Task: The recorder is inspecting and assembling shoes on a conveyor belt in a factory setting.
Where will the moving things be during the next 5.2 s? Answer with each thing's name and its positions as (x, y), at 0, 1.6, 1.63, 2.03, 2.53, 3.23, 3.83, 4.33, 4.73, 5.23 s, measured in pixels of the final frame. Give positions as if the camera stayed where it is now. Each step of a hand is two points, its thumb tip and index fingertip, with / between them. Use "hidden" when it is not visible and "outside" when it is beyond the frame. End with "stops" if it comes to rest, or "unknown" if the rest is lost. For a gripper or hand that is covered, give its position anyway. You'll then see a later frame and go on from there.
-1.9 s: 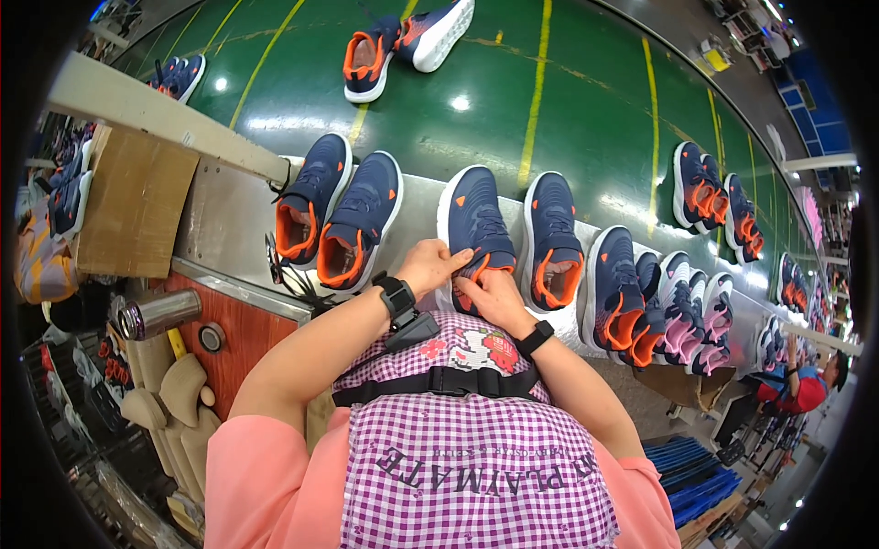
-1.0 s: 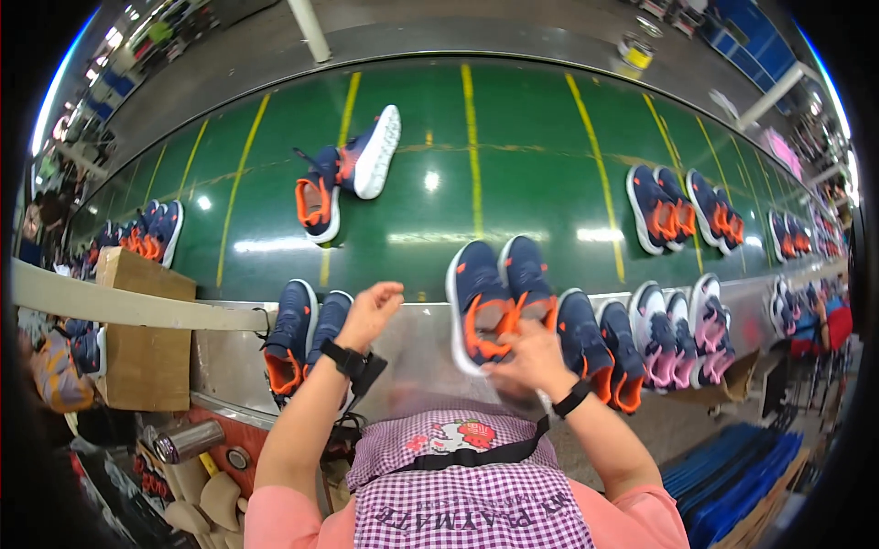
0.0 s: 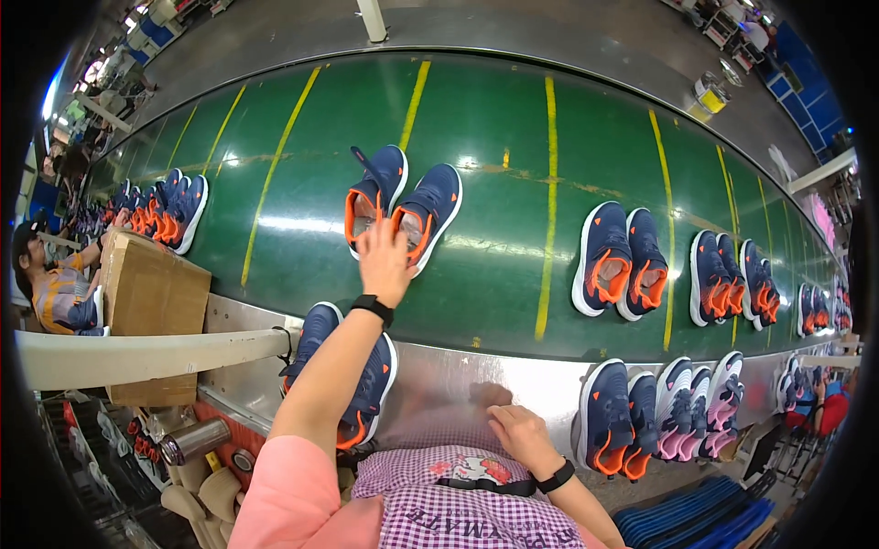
navy and orange sneaker: (374, 199) (419, 404) (419, 404) (419, 404) (419, 404) (419, 404) (419, 404) (417, 405) (432, 392) (435, 380)
navy and orange sneaker: (427, 217) (472, 399) (471, 399) (473, 400) (478, 404) (473, 399) (475, 402) (533, 389) stops
left hand: (413, 265)/(403, 235) (467, 441)/(476, 434) (466, 440)/(475, 433) (470, 442)/(490, 429) (473, 442)/(489, 431) (470, 438)/(485, 431) (458, 443)/(466, 433) (397, 426)/(382, 401) (420, 414)/(418, 399) (448, 419)/(453, 405)
right hand: (494, 425)/(493, 414) (486, 432)/(506, 400) (487, 430)/(505, 399) (486, 396)/(501, 411) (505, 403)/(505, 422) (492, 411)/(494, 434) (489, 429)/(497, 409) (556, 412)/(565, 395) (433, 459)/(436, 446) (430, 440)/(434, 430)

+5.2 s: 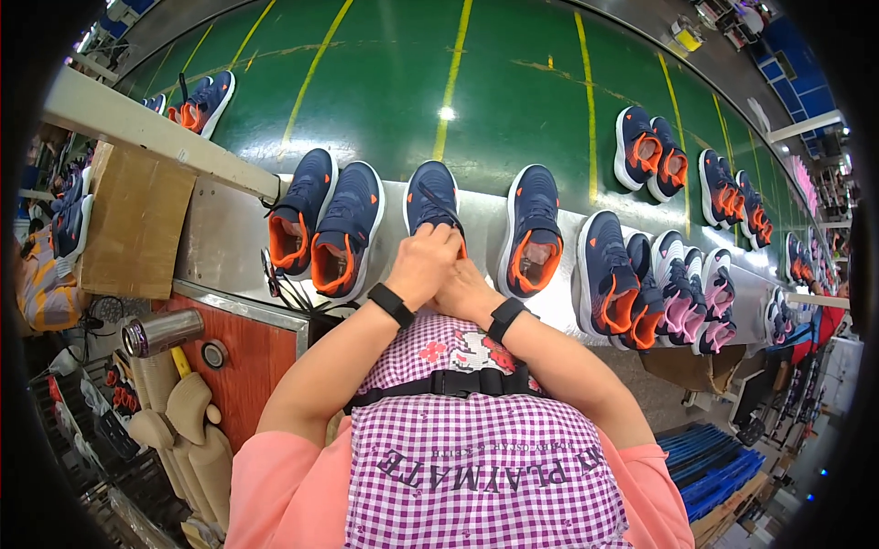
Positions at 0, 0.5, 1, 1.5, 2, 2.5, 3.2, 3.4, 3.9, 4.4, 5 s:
navy and orange sneaker: (434, 217) (431, 215) (442, 229) (460, 230) (459, 232) (460, 229) (440, 236) (442, 236) (453, 215) (453, 215) (503, 159)
navy and orange sneaker: (532, 231) (532, 231) (532, 231) (532, 231) (532, 231) (532, 231) (532, 231) (529, 225) (527, 218) (511, 215) (550, 172)
left hand: (448, 252)/(455, 234) (432, 260)/(446, 238) (426, 193)/(416, 212) (445, 232)/(445, 252) (451, 259)/(449, 279) (458, 254)/(439, 278) (409, 245)/(414, 241) (411, 233)/(422, 238) (535, 263)/(547, 256) (515, 256)/(521, 250) (447, 260)/(453, 251)
right hand: (425, 295)/(429, 283) (425, 289)/(436, 283) (435, 296)/(444, 285) (452, 295)/(465, 290) (454, 295)/(464, 300) (454, 291)/(462, 288) (451, 292)/(457, 281) (503, 298)/(496, 265) (486, 289)/(479, 267) (481, 286)/(470, 273) (505, 222)/(509, 192)

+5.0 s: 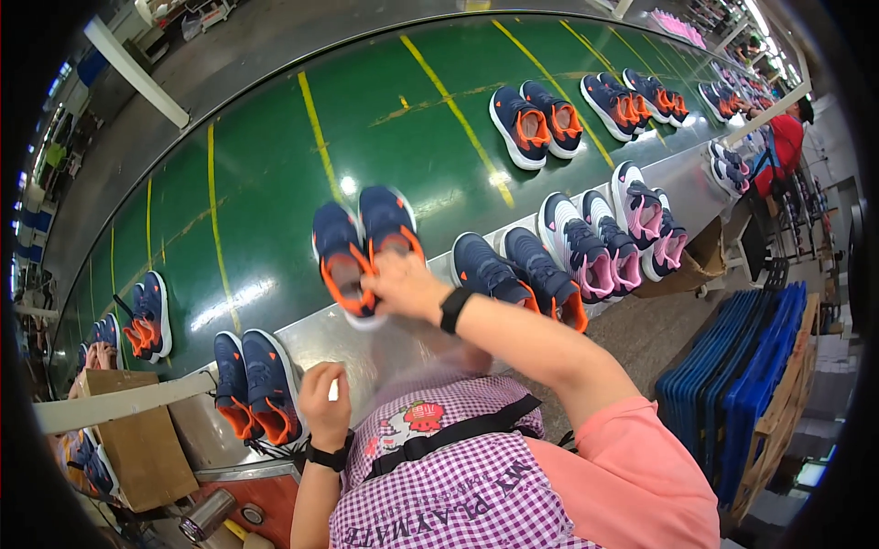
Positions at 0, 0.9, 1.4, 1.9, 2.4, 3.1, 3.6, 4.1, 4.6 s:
navy and orange sneaker: (343, 261) (350, 207) stops
navy and orange sneaker: (391, 239) (392, 190) stops
navy and orange sneaker: (545, 279) (424, 304) (355, 344) (354, 348) (360, 345) (351, 342) (358, 336) (354, 337) (347, 343)
left hand: (345, 375)/(342, 368) (429, 371)/(432, 359) (367, 375)/(345, 351) (371, 376)/(370, 356) (340, 363)/(323, 350) (332, 349)/(344, 358) (348, 349)/(357, 364) (354, 361)/(359, 381) (340, 331)/(339, 323)
right hand: (380, 309)/(365, 284) (452, 335)/(457, 301) (386, 362)/(381, 333) (391, 366)/(378, 334) (395, 366)/(373, 329) (364, 392)/(378, 383) (371, 386)/(388, 386) (359, 390)/(376, 387) (353, 393)/(370, 388)

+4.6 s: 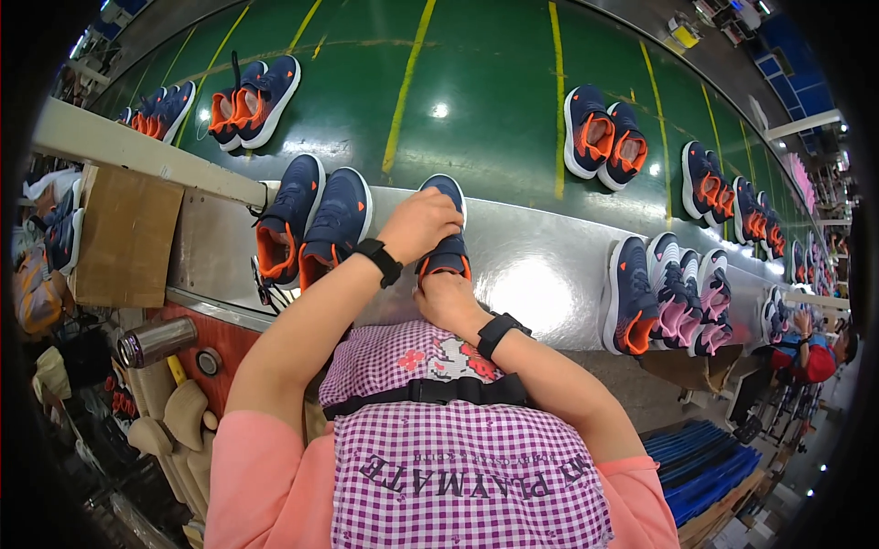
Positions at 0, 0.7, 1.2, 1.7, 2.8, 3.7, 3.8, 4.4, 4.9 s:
left hand: (454, 224)/(457, 216) (461, 225)/(461, 224) (454, 221)/(449, 215) (446, 198)/(441, 195) (459, 227)/(461, 227) (432, 233)/(450, 225) (422, 229)/(435, 220) (424, 223)/(420, 222) (423, 222)/(425, 213)

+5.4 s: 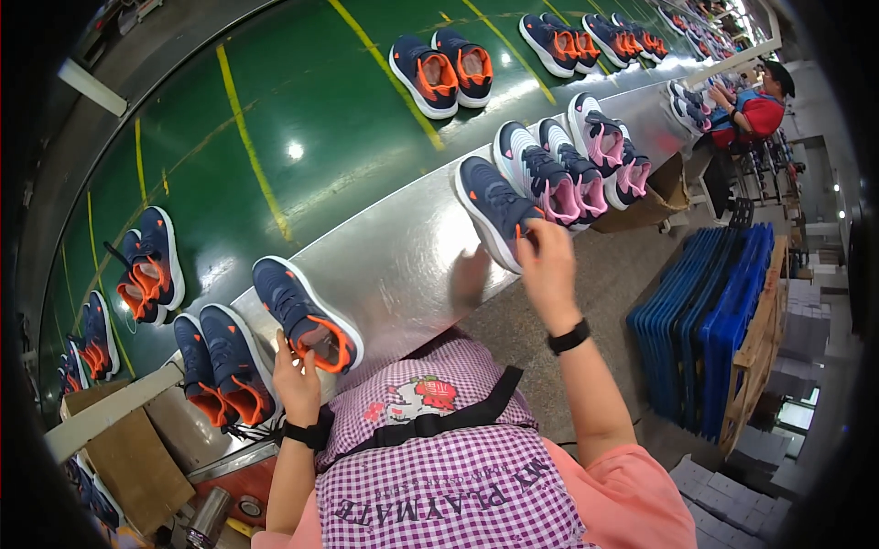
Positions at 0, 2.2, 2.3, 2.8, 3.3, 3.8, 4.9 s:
navy and orange sneaker: (306, 313) (290, 317) (290, 317) (290, 317) (290, 317) (290, 317) (281, 322)
navy and orange sneaker: (497, 213) (358, 268) (358, 269) (359, 268) (357, 272) (351, 270) (326, 292)
left hand: (309, 355)/(278, 330) (381, 308)/(383, 287) (379, 308)/(383, 288) (377, 307)/(381, 290) (356, 328)/(341, 302) (369, 312)/(363, 291) (376, 352)/(351, 336)
right hand: (520, 249)/(525, 230) (393, 258)/(403, 275) (393, 265)/(403, 282) (386, 277)/(405, 294) (388, 299)/(399, 284) (388, 287)/(406, 283) (379, 264)/(383, 249)

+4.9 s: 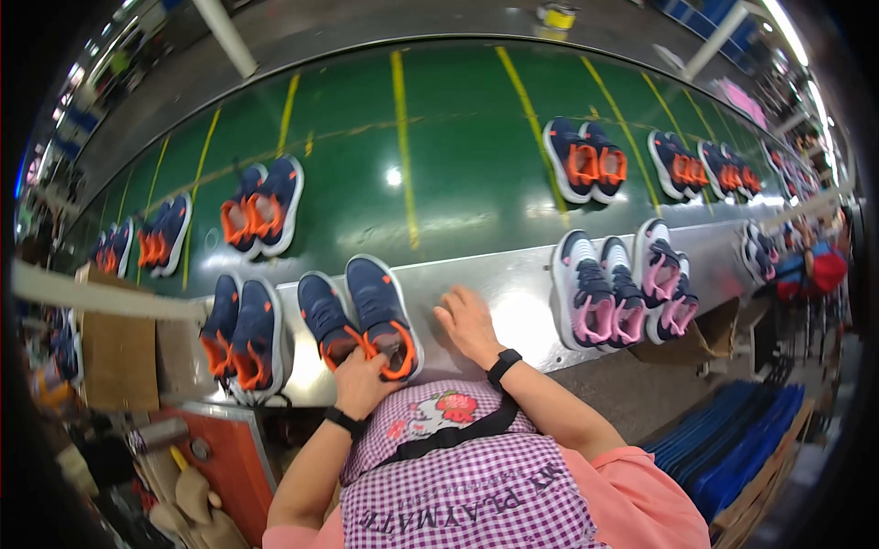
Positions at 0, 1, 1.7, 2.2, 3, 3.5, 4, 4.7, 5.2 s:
navy and orange sneaker: (331, 323) (463, 162) stops
navy and orange sneaker: (383, 316) (509, 170) stops
navy and orange sneaker: (243, 211) (253, 206) (294, 292) (305, 328) stops
navy and orange sneaker: (277, 206) (286, 193) (349, 275) (393, 310) (417, 314) (413, 312) (406, 312) (403, 306) (413, 306)
left hand: (402, 386)/(387, 363) (306, 251)/(291, 221) (360, 351)/(339, 331) (425, 376)/(412, 363) (417, 341)/(425, 323) (414, 350)/(414, 332) (417, 352)/(423, 331) (417, 351)/(429, 331) (412, 350)/(421, 334)
right hand: (438, 313)/(446, 303) (490, 317)/(494, 289) (484, 313)/(489, 286) (452, 308)/(457, 323) (429, 321)/(430, 308) (439, 349)/(449, 305) (430, 345)/(438, 309) (415, 285)/(424, 313) (441, 319)/(444, 336)

